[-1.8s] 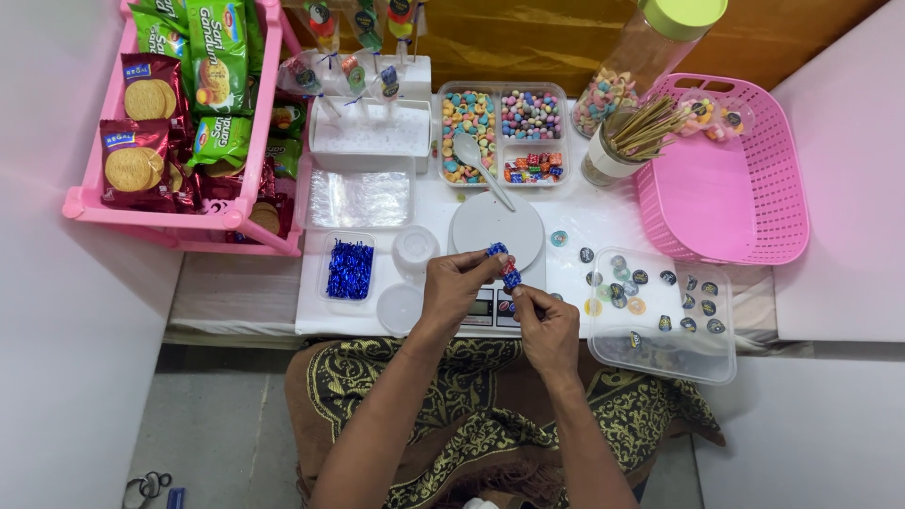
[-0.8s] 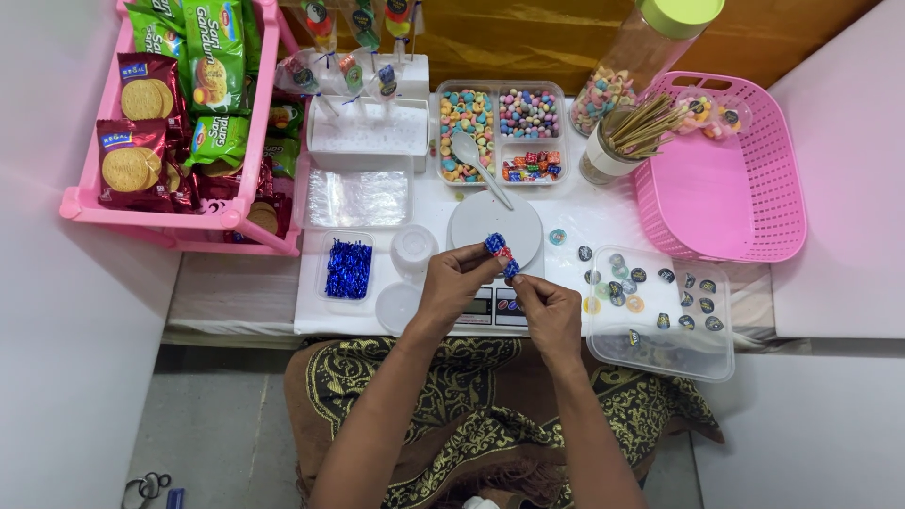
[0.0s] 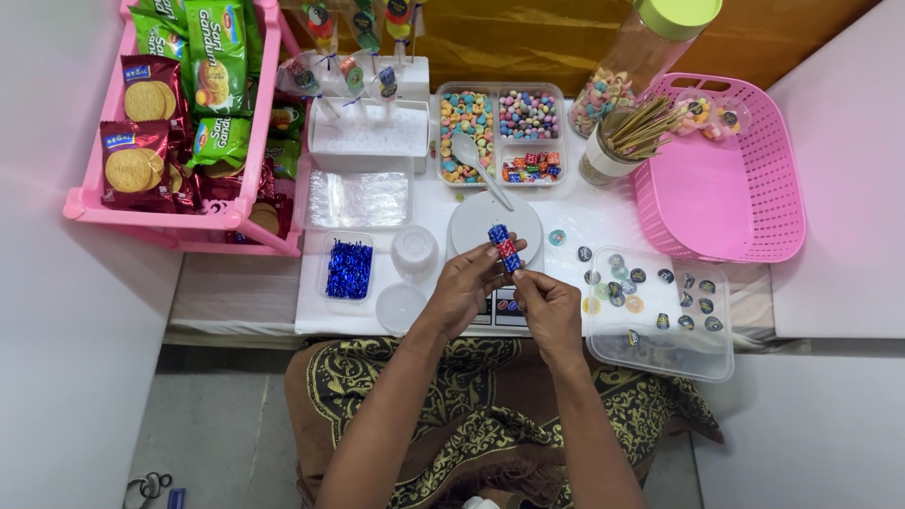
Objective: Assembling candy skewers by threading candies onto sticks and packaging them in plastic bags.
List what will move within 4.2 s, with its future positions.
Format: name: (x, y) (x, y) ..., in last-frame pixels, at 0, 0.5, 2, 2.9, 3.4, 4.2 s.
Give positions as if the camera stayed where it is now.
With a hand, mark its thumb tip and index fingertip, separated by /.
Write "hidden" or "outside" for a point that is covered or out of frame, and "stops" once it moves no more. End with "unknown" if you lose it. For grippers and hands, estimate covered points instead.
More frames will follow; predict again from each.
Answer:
left hand: (493, 249)/(512, 235) (504, 261)/(503, 251) (392, 195)/(371, 203) (383, 204)/(363, 185) (383, 206)/(372, 203) (464, 211)/(467, 188)

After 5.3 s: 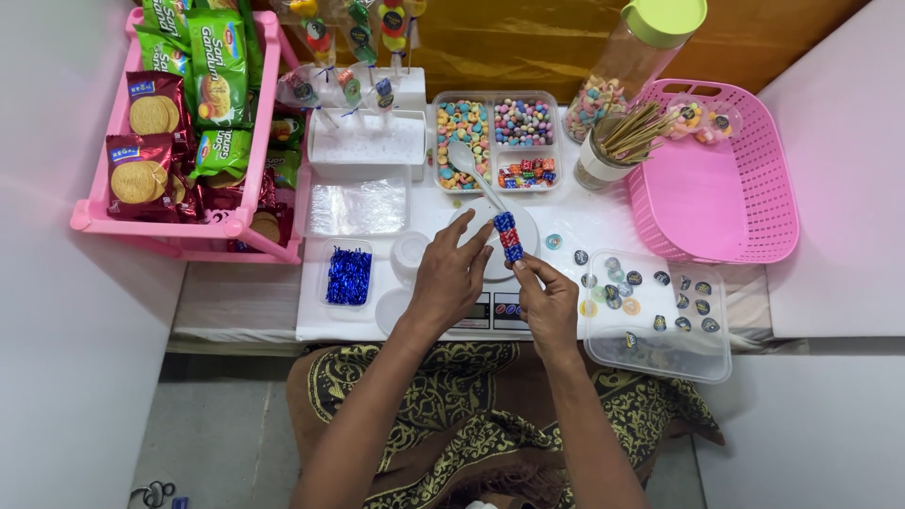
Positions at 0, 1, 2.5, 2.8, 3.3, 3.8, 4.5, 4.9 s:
skewer with blue and red candies: (509, 239) (519, 237) (502, 260) (507, 256) (509, 255) (504, 259) (497, 255) (485, 242)
small clear plastic bag: (477, 230) (494, 277) (471, 233) (474, 217) (497, 238) (498, 246) (494, 244) (478, 235)
left hand: (489, 244)/(493, 221) (482, 247)/(512, 267) (455, 218)/(463, 221) (487, 238)/(484, 235) (504, 261)/(501, 252) (503, 268)/(497, 244) (508, 265)/(510, 263) (505, 260)/(502, 257)
right hand: (518, 265)/(508, 265) (525, 266)/(514, 265) (518, 283)/(510, 284) (524, 281)/(517, 280) (524, 282)/(523, 285) (525, 287)/(520, 282) (519, 284)/(515, 280) (520, 279)/(516, 281)

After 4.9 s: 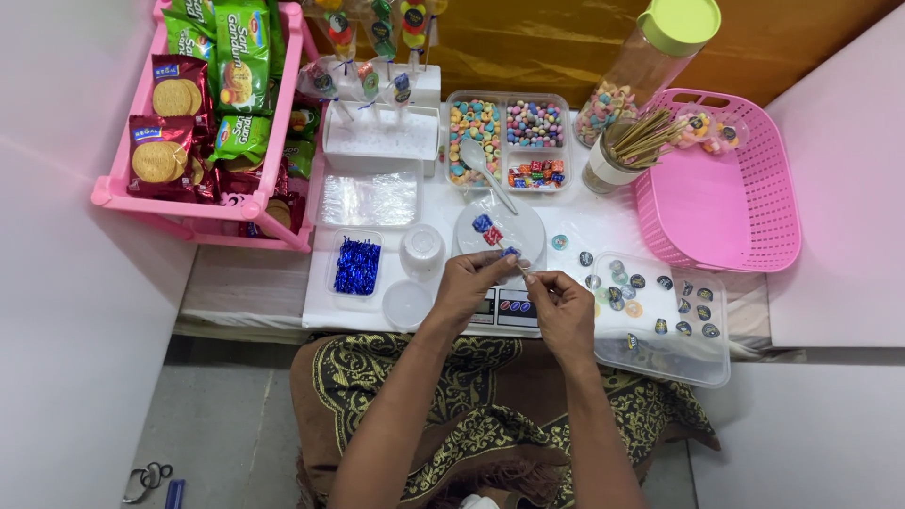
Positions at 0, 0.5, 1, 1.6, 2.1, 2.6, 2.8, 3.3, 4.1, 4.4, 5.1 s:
small clear plastic bag: (491, 233) (483, 233) (469, 224) (480, 236) (484, 240) (487, 248) (486, 248) (488, 250) (490, 243) (496, 247) (503, 242)
left hand: (516, 259)/(513, 257) (515, 260)/(511, 256) (498, 244)/(501, 250) (514, 265)/(508, 265) (527, 279)/(519, 272) (521, 279)/(497, 253) (521, 278)/(511, 257) (533, 290)/(525, 274) (528, 285)/(521, 287) (526, 296)/(522, 298) (509, 270)/(499, 264)
right hand: (529, 280)/(525, 281) (538, 282)/(535, 282) (536, 285)/(533, 284) (536, 284)/(528, 279) (535, 280)/(528, 277) (529, 283)/(528, 274) (529, 285)/(529, 274) (533, 291)/(524, 299) (533, 251)/(524, 259) (514, 271)/(514, 273) (511, 267)/(510, 266)

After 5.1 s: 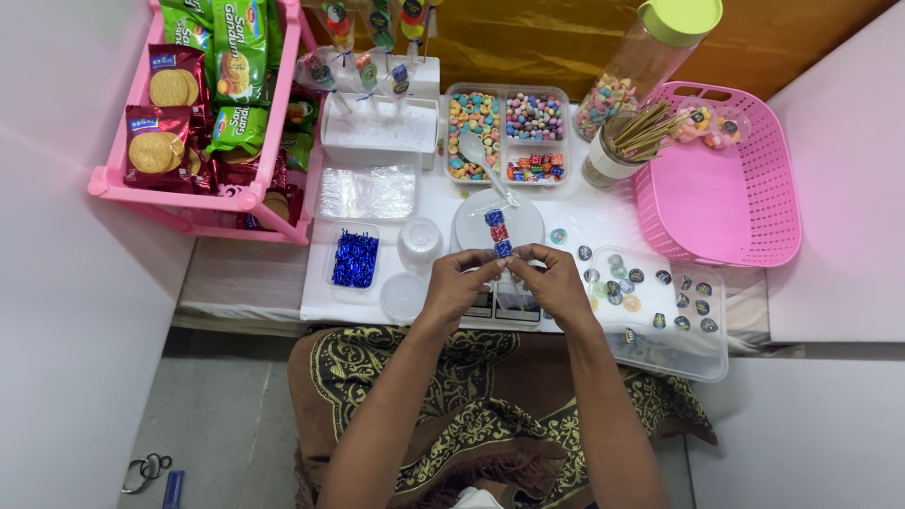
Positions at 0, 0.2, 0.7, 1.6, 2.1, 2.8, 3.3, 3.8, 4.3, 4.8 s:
skewer with blue and red candies: (499, 233) (500, 229) (497, 227) (495, 227) (500, 230) (505, 229) (519, 224) (508, 227) stops
small clear plastic bag: (501, 238) (501, 235) (500, 233) (498, 230) (500, 230) (505, 229) (519, 224) (508, 226) stops
left hand: (506, 265)/(497, 259) (504, 260)/(497, 253) (502, 255)/(498, 254) (508, 255)/(503, 253) (512, 261)/(507, 258) (514, 261)/(506, 253) (519, 266)/(512, 259) (523, 262)/(516, 256) stops
right hand: (509, 263)/(508, 262) (504, 261)/(505, 259) (510, 259)/(511, 252) (517, 259)/(526, 254) (523, 263)/(519, 256) (515, 267)/(513, 255) (534, 260)/(533, 253) (526, 262)/(524, 253) (516, 269)/(517, 257) (525, 264)/(518, 255)

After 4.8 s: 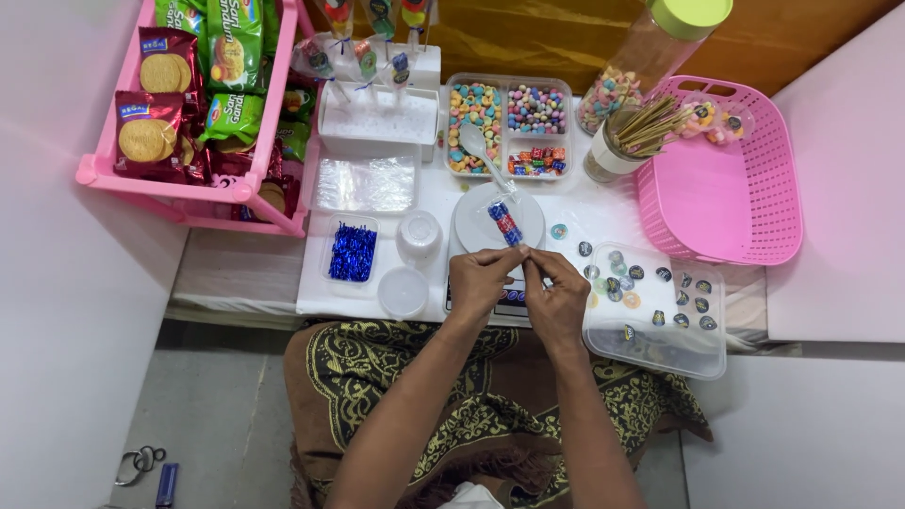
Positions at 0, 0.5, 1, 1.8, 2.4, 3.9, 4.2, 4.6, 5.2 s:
skewer with blue and red candies: (506, 225) (513, 221) (504, 223) (505, 218) (517, 222) (499, 238) (498, 238) stops
small clear plastic bag: (506, 223) (511, 220) (502, 222) (504, 217) (514, 220) (498, 236) (497, 236) stops
left hand: (525, 251)/(517, 250) (532, 247)/(519, 244) (523, 247)/(521, 252) (525, 238)/(517, 240) (531, 234)/(516, 224) (396, 244)/(387, 227) (358, 241)/(363, 234) (355, 242)/(353, 243) (349, 235)/(350, 233)
right hand: (528, 258)/(521, 249) (530, 257)/(531, 247) (525, 259)/(524, 247) (526, 254)/(525, 245) (531, 255)/(531, 248) (516, 269)/(517, 263) (515, 270)/(514, 263) stops

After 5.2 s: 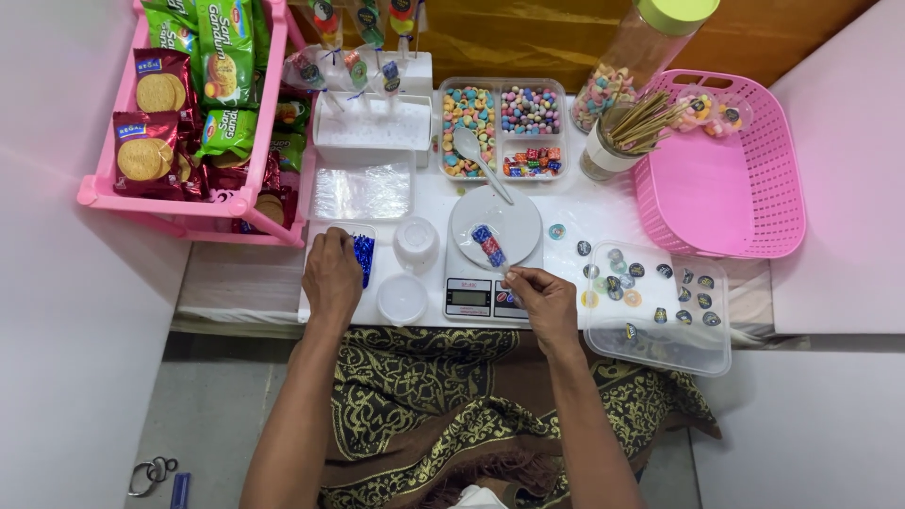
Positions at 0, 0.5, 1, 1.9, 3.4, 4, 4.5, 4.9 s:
skewer with blue and red candies: (489, 246) (491, 241) (509, 225) (504, 224) stops
small clear plastic bag: (488, 245) (490, 240) (507, 223) (502, 223) stops
blue metallic twist tie: hidden hidden (488, 267) (502, 256) (521, 243) (517, 248) hidden hidden
left hand: (347, 244)/(348, 242) (358, 235)/(361, 233) (470, 262)/(462, 259) (494, 257)/(491, 259) (502, 255)/(497, 252) (508, 255)/(501, 251) (517, 246)/(504, 249) (512, 248)/(510, 250)
right hand: (507, 278)/(507, 272) (509, 273)/(507, 269) (521, 262)/(520, 254) (514, 260)/(521, 242) (509, 259)/(516, 242) stops

